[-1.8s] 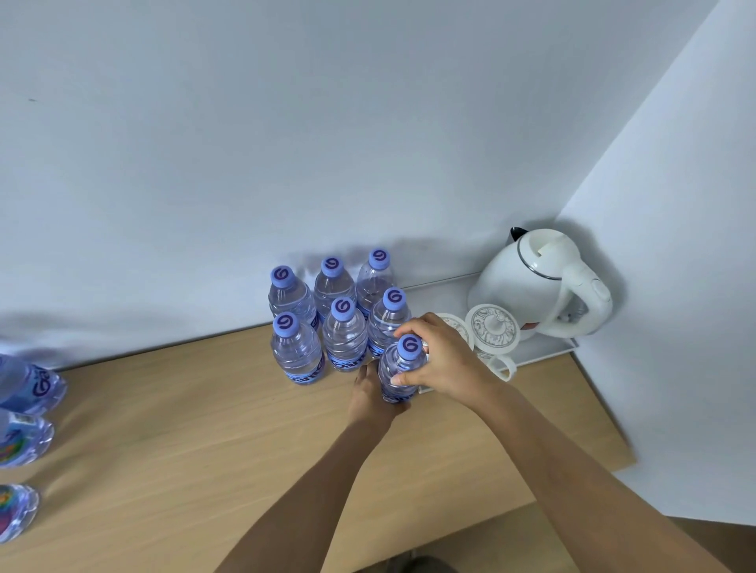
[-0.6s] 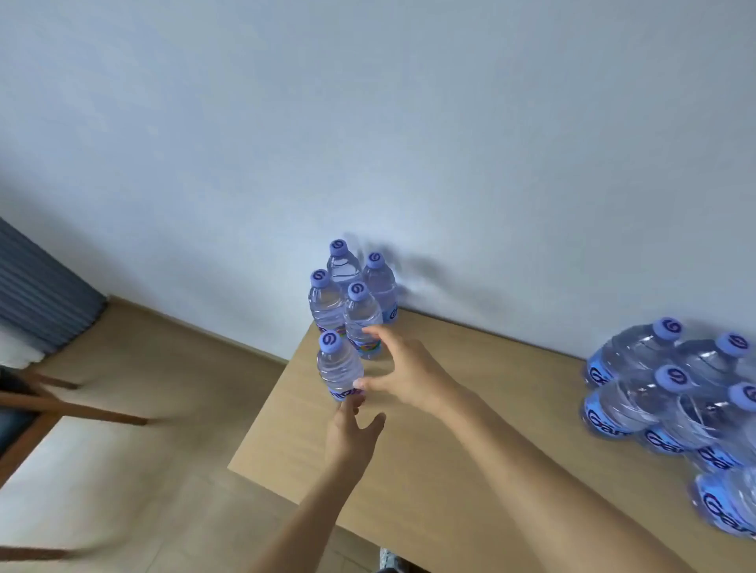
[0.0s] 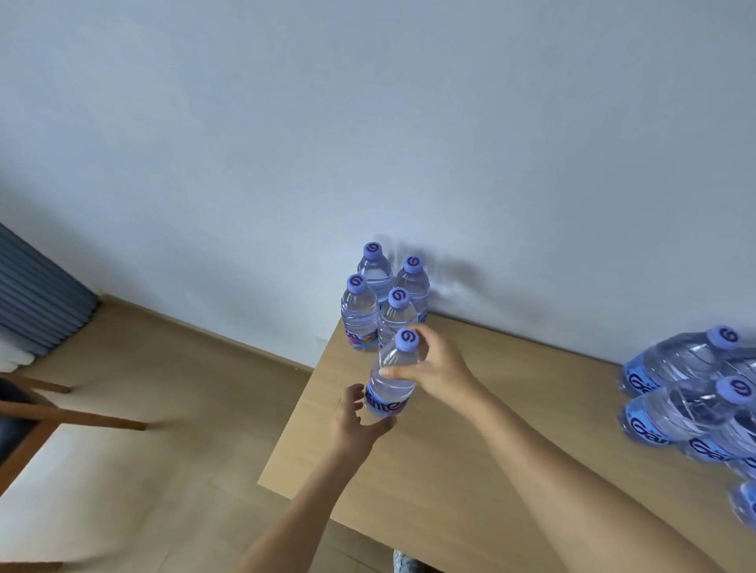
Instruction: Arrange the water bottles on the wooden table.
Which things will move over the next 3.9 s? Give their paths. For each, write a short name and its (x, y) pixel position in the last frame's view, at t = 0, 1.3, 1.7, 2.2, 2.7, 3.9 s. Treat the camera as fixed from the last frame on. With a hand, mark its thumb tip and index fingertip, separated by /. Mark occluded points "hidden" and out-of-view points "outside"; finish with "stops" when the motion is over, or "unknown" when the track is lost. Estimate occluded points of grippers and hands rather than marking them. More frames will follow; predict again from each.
clear water bottle with blue cap: (393, 373) (647, 419) (709, 476) (715, 489) (733, 484) hidden
left hand: (394, 419)/(368, 390) (673, 503)/(633, 448) (734, 553)/(701, 491) (722, 544)/(705, 486) (735, 534)/(711, 475) (395, 380)/(368, 356)
right hand: (379, 373)/(394, 343) (688, 398)/(700, 390) outside outside outside (384, 324)/(396, 298)

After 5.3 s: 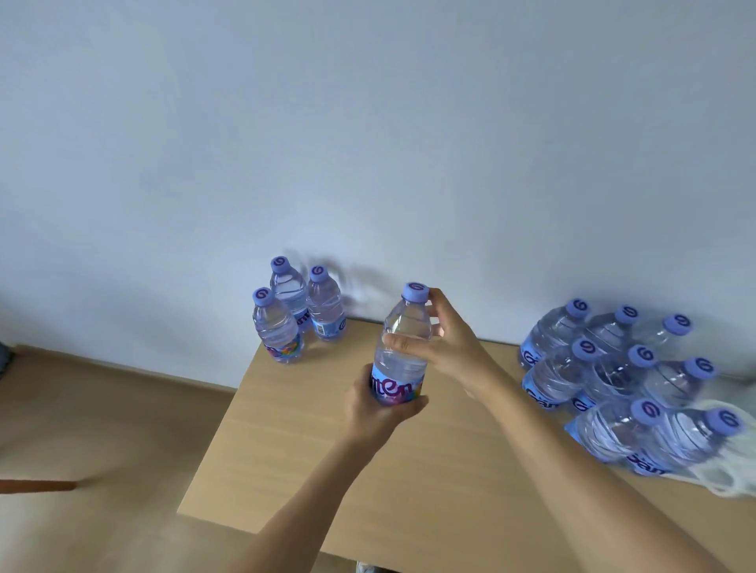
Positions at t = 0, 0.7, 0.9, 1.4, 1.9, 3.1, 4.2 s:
clear water bottle with blue cap: (402, 347) (475, 357) (489, 363) (517, 371) (542, 406) (546, 429) (546, 429)
left hand: (426, 408)/(400, 381) (495, 423)/(452, 388) (508, 429)/(464, 393) (526, 433)/(513, 406) (550, 465)/(527, 423) (432, 404)/(412, 370) (323, 374)/(304, 350)
right hand: (385, 335)/(402, 297) (469, 327)/(477, 309) (484, 336)/(494, 316) (519, 340)/(517, 323) (539, 397)/(550, 374) (435, 346)/(444, 320) (309, 311)/(327, 285)

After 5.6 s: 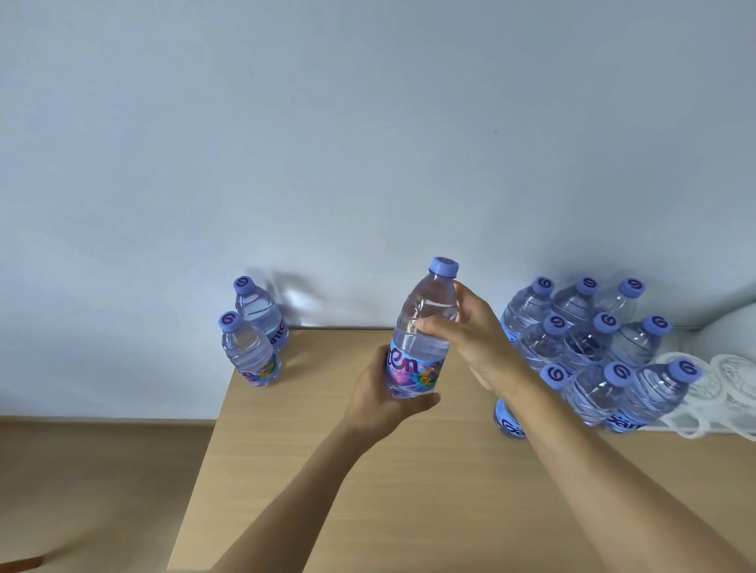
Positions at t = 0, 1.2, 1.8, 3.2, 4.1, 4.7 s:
clear water bottle with blue cap: (422, 331) (512, 362) (635, 417) (675, 443) stops
left hand: (440, 400)/(412, 357) (529, 445)/(499, 396) (660, 500)/(622, 449) (622, 484)/(589, 429) (310, 426)/(287, 404) (237, 423)/(215, 407)
right hand: (416, 320)/(419, 298) (505, 333)/(514, 308) (643, 399)/(639, 369) (693, 413)/(695, 368) (283, 371)/(288, 332) (216, 355)/(236, 328)

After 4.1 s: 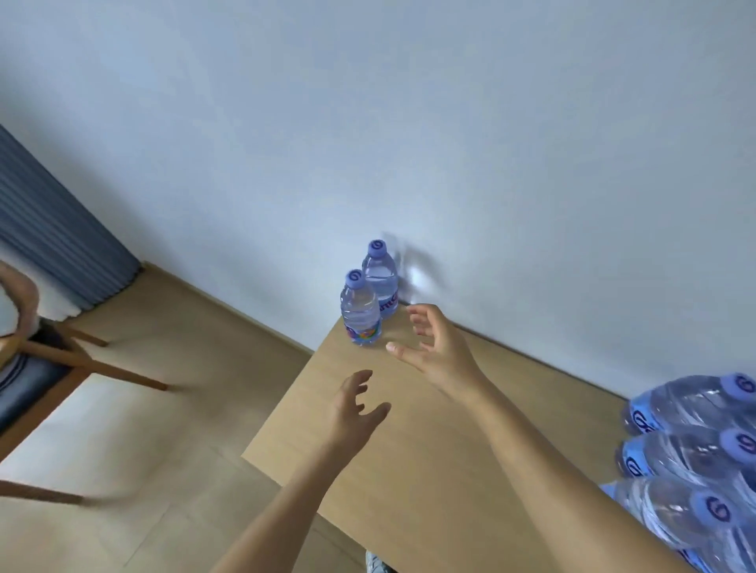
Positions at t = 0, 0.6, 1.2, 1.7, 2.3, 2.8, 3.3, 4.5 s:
clear water bottle with blue cap: (360, 308) (358, 310) (394, 337) (482, 366) (692, 529) outside outside outside
left hand: (387, 404)/(374, 374) (327, 369)/(314, 345) (390, 403)/(385, 355) (482, 450)/(451, 386) outside/(654, 552) outside outside (570, 534)/(548, 482)
right hand: (386, 346)/(403, 311) (331, 303)/(355, 284) (388, 322)/(398, 286) (479, 345)/(498, 322) (699, 520)/outside outside outside (653, 480)/(695, 445)

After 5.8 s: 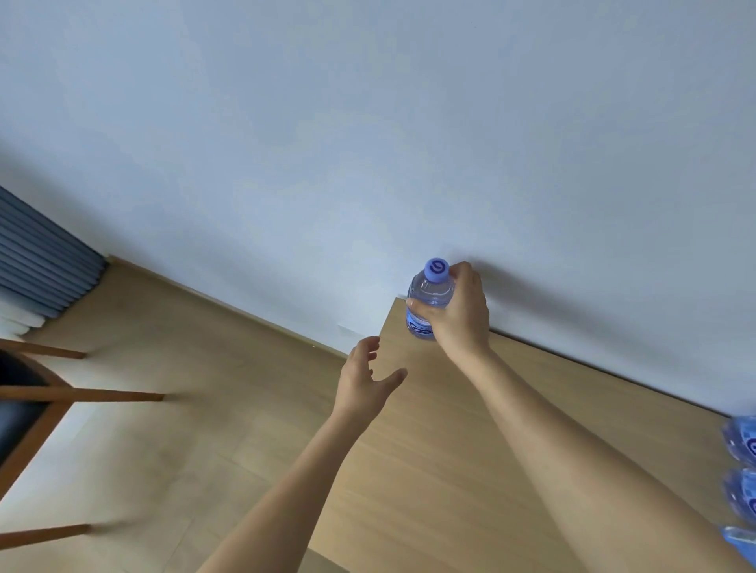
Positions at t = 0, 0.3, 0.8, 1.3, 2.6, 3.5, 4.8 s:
clear water bottle with blue cap: (428, 300) (449, 331) (568, 406) outside outside outside outside
left hand: (405, 368)/(381, 338) (440, 393)/(400, 338) (568, 510)/(549, 466) outside outside outside outside
right hand: (409, 298)/(441, 280) (438, 314)/(470, 298) (579, 378)/(597, 357) outside outside outside outside

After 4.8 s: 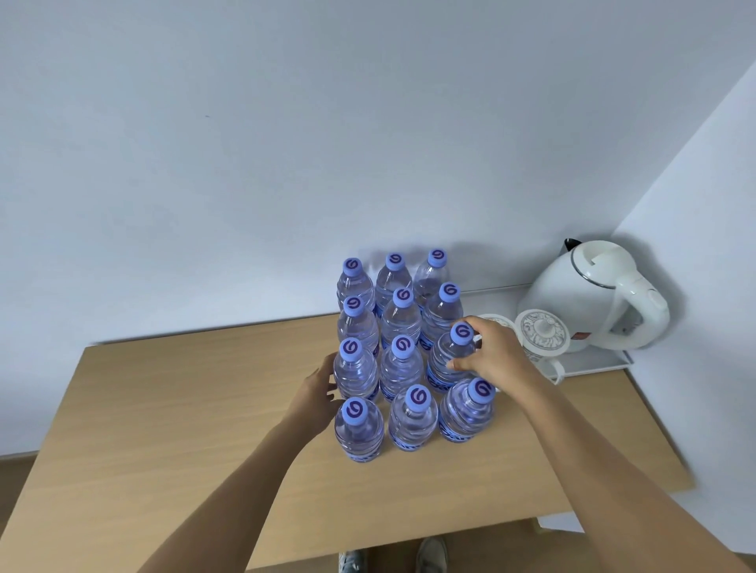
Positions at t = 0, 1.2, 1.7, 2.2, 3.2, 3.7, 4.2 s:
left hand: (349, 400)/(347, 354) (345, 389)/(346, 347) (353, 392)/(349, 365) (326, 436)/(337, 397) (383, 451)/(353, 414) (429, 450)/(428, 445) (447, 450)/(440, 454)
right hand: (445, 367)/(452, 331) (393, 371)/(404, 340) (395, 362)/(406, 339) (406, 346)/(400, 321) (381, 409)/(399, 381) (413, 429)/(411, 390) (410, 398)/(410, 345)

